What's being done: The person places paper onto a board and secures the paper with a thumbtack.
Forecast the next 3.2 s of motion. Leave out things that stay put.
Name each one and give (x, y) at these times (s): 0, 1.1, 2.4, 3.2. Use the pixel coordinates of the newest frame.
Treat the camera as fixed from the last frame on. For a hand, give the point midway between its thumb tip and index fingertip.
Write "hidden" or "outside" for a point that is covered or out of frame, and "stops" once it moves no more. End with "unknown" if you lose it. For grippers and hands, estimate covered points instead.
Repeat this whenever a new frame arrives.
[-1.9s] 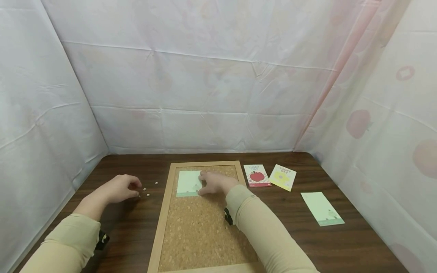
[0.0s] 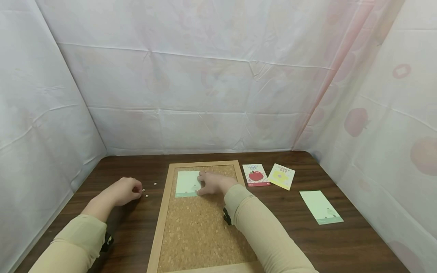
small metal thumbtack: (141, 194) (166, 172) (181, 162) (187, 165)
left hand: (136, 197) (162, 176) (177, 163) (184, 165)

